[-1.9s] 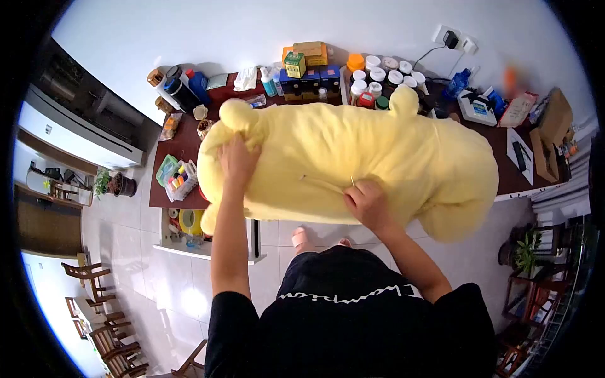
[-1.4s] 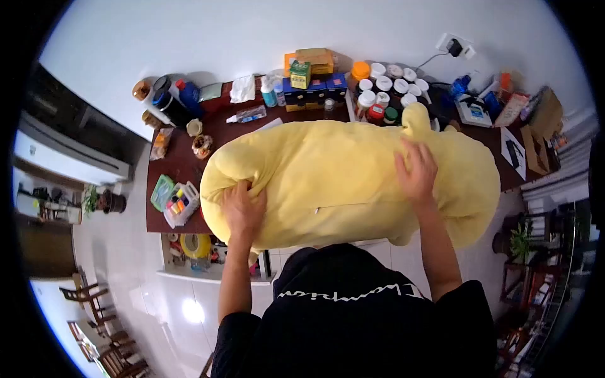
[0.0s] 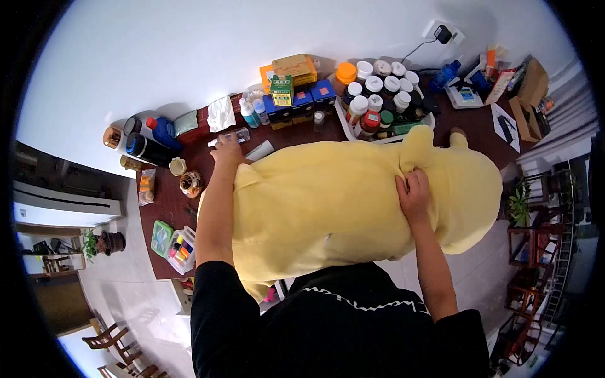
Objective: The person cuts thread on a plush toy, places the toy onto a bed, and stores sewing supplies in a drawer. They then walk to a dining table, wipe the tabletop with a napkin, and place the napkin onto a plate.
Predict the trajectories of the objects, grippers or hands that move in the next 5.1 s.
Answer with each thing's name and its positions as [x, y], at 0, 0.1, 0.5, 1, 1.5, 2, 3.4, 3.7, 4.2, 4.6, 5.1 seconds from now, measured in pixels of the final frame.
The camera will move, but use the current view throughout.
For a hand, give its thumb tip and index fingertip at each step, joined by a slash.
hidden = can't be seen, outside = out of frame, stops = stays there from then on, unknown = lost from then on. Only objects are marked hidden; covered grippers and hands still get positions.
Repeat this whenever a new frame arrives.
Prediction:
yellow Pikachu plush toy: [350, 200] [349, 199] [355, 201] [381, 213] [407, 205] [429, 210] [406, 214] [417, 212] [457, 201] [459, 193] [468, 180]
small clear bottle with blue label: [233, 138] [233, 137] [244, 135] [267, 148] hidden hidden hidden hidden hidden hidden hidden
left hand: [251, 164]/[232, 130] [250, 161]/[233, 127] [254, 140]/[241, 134] [334, 216]/[309, 168] [428, 157]/[408, 138] [407, 225]/[423, 214] [402, 192]/[396, 185] [409, 193]/[399, 184] [461, 199]/[462, 193] [484, 184]/[477, 168] [488, 143]/[476, 132]
right hand: [398, 176]/[406, 173] [397, 171]/[404, 168] [397, 170]/[404, 169] [405, 187]/[411, 180] [482, 195]/[491, 183] [473, 203]/[489, 185] [467, 232]/[482, 222] [508, 186]/[511, 183] [506, 134]/[506, 129] [505, 130]/[502, 127] [575, 153]/[575, 146]

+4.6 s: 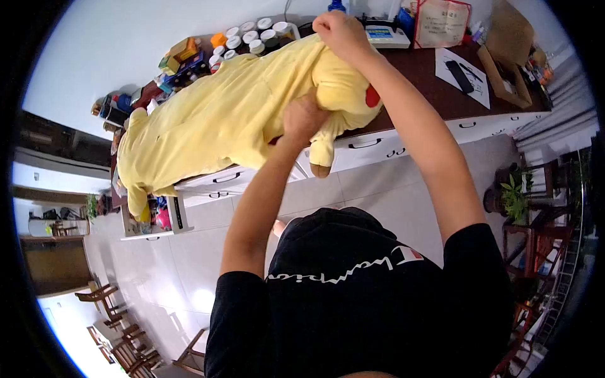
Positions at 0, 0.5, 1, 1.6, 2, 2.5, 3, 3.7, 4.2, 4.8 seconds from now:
yellow Pikachu plush toy: [248, 109] [248, 91] [196, 97] [190, 123] [204, 146] [201, 160] [202, 162] [222, 152] [209, 153] [195, 155]
left hand: [332, 107]/[316, 87] [249, 43]/[257, 40] [133, 120]/[150, 84] [160, 166]/[169, 143] [203, 188]/[218, 173] [243, 202]/[257, 198] [255, 206]/[267, 207] [238, 101]/[217, 92] [187, 146]/[192, 133] [203, 151]/[201, 140]
right hand: [317, 23]/[319, 23] [522, 30]/[520, 21] [423, 53]/[417, 49] [338, 73]/[331, 80] [270, 68]/[268, 71] [202, 209]/[185, 171] [220, 195]/[215, 150] [305, 166]/[314, 146] [336, 139]/[341, 128] [260, 120]/[284, 112]

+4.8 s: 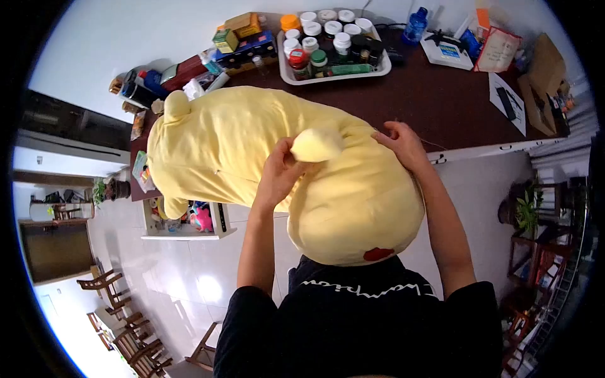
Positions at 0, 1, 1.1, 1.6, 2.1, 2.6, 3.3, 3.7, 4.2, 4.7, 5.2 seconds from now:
yellow Pikachu plush toy: [288, 161] [267, 166] [255, 181] [242, 305] [305, 319] outside [171, 345] hidden hidden hidden [156, 303]
left hand: [307, 159]/[303, 144] [152, 145]/[157, 140] [131, 174]/[131, 157] [178, 369]/[160, 351] [311, 348]/[321, 334] unknown
right hand: [376, 133]/[390, 125] [363, 151]/[363, 146] [369, 163]/[364, 154] [401, 193]/[394, 183] [298, 366]/[286, 365] outside [187, 319]/[182, 315] [135, 202]/[129, 195] [112, 163]/[115, 162] [134, 172]/[135, 167] [157, 273]/[154, 269]

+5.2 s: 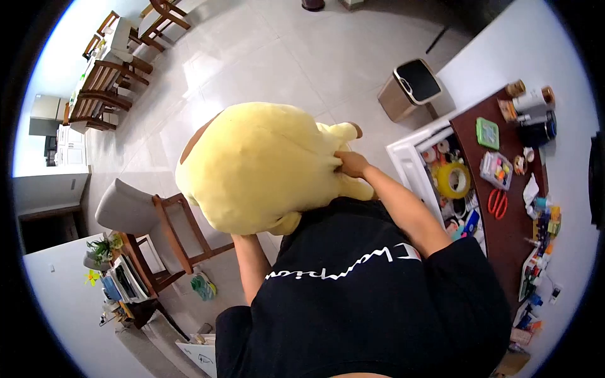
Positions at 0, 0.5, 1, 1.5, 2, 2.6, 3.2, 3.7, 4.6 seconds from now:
yellow Pikachu plush toy: [265, 168] [277, 90] outside outside outside [485, 17] [506, 56] [513, 63] hidden
right hand: [340, 169]/[334, 152] [324, 34]/[325, 29] outside outside outside [510, 8]/[514, 8] [529, 51]/[531, 55] [540, 69]/[539, 72] [542, 48]/[542, 52]

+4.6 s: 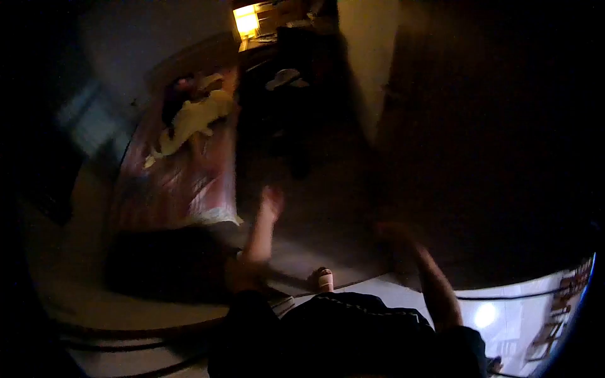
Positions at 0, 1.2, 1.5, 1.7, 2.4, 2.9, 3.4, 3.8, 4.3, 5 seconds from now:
left hand: [263, 185]/[270, 185] [501, 307]/[506, 292] [491, 259]/[486, 245] [486, 256]/[475, 249] [502, 182]/[496, 178] [491, 160]/[488, 160] [487, 162]/[486, 159] [487, 143]/[483, 138] [478, 142]/[477, 145] [483, 160]/[485, 167]
right hand: [381, 229]/[377, 225] [489, 328]/[486, 326] [500, 310]/[496, 309] [518, 292]/[514, 291] [529, 236]/[526, 238] [520, 180]/[518, 182] [489, 130]/[485, 129] [478, 128]/[476, 127] stops

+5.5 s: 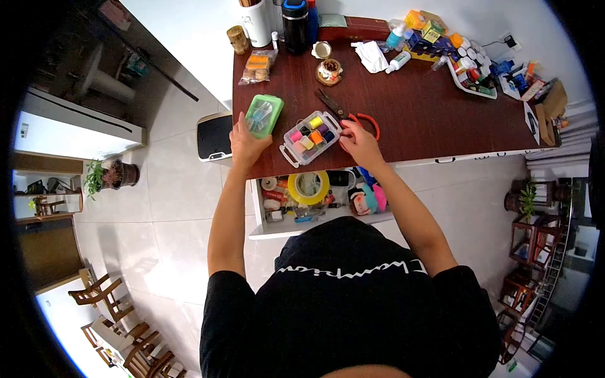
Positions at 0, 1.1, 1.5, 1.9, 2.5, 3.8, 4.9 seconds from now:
green sewing box lid: [262, 116] [290, 129] [317, 134] [314, 136] [313, 137] [310, 136] [421, 198]
clear box of thread spools: [311, 138] [312, 145] [316, 138] [314, 141] [314, 143] [310, 139] [411, 198]
left hand: [268, 135]/[241, 111] [291, 154]/[265, 118] [308, 159]/[299, 118] [306, 161]/[292, 123] [311, 161]/[295, 126] [309, 151]/[280, 140] [416, 209]/[404, 195]
right hand: [342, 136]/[345, 120] [322, 130]/[319, 126] [349, 128]/[346, 122] [329, 122]/[332, 116] [328, 134]/[331, 119] [326, 128]/[328, 117] [439, 172]/[441, 156]

